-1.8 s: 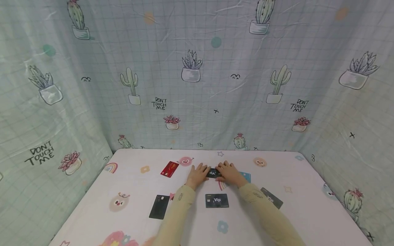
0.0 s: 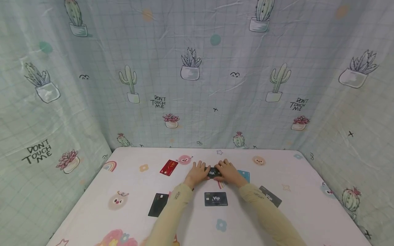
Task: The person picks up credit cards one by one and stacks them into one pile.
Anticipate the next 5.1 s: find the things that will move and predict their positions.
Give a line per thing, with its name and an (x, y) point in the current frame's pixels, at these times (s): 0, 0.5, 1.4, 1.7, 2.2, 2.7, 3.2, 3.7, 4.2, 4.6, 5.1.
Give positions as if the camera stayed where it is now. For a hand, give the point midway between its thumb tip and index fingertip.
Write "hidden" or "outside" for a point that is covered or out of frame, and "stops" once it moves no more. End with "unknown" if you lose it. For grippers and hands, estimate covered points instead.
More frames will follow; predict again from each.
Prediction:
black VIP card: (213, 172) (213, 172) (212, 170) (213, 170) (214, 168) (216, 169) (217, 171) (217, 175) (217, 181) (217, 185) (216, 189)
left hand: (209, 173) (209, 172) (207, 171) (207, 171) (209, 169) (209, 171) (211, 173) (211, 177) (211, 183) (212, 187) (211, 192)
right hand: (213, 173) (214, 174) (214, 172) (214, 171) (216, 169) (215, 170) (217, 172) (218, 176) (218, 182) (217, 186) (217, 190)

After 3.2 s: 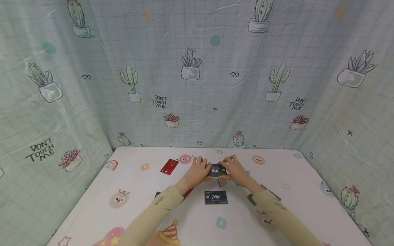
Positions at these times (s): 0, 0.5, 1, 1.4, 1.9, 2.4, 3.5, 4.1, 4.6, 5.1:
black VIP card: (217, 170) (217, 174) (217, 179) (217, 184) (216, 188) (218, 192) (217, 194) stops
left hand: (211, 172) (211, 176) (211, 181) (212, 186) (211, 190) (212, 194) (211, 197) stops
right hand: (217, 171) (218, 175) (217, 181) (217, 185) (217, 189) (218, 192) (218, 196) stops

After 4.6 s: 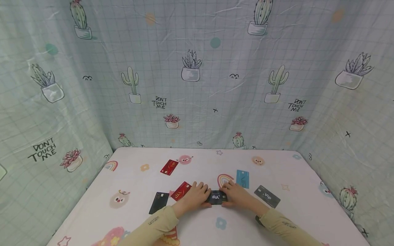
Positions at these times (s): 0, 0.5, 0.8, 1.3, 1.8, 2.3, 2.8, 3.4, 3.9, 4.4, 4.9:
left hand: (211, 199) (211, 200) (210, 200) (210, 200) (210, 199) (210, 198) (205, 201) (196, 205) (189, 203) (180, 200) (178, 197)
right hand: (219, 198) (219, 198) (220, 199) (220, 199) (219, 199) (219, 198) (218, 198) (212, 199) (205, 197) (197, 195) (190, 192)

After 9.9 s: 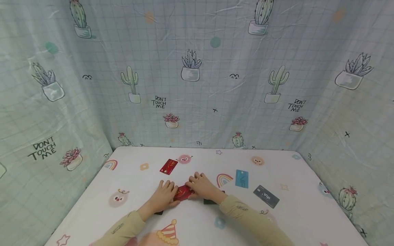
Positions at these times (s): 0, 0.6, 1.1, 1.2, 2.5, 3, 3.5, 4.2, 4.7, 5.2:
red VIP card: (182, 193) (184, 193) (186, 193) (186, 193) (200, 200) (206, 201) (210, 202) (213, 203) (213, 200) (213, 197)
left hand: (177, 196) (178, 196) (180, 196) (180, 197) (193, 204) (199, 204) (202, 205) (204, 205) (203, 202) (202, 200)
right hand: (185, 193) (186, 193) (188, 193) (188, 193) (203, 200) (209, 201) (212, 203) (216, 203) (217, 201) (218, 198)

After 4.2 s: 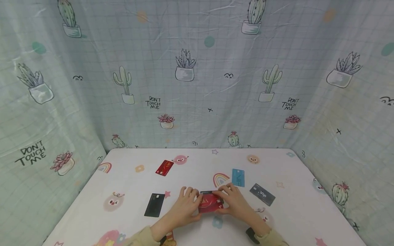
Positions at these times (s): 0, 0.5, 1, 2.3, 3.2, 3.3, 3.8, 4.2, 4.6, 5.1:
red VIP card: (210, 203) (210, 201) (210, 198) stops
left hand: (201, 206) (200, 203) (199, 200) (202, 197) stops
right hand: (213, 203) (214, 201) (215, 198) (216, 194) (217, 197) stops

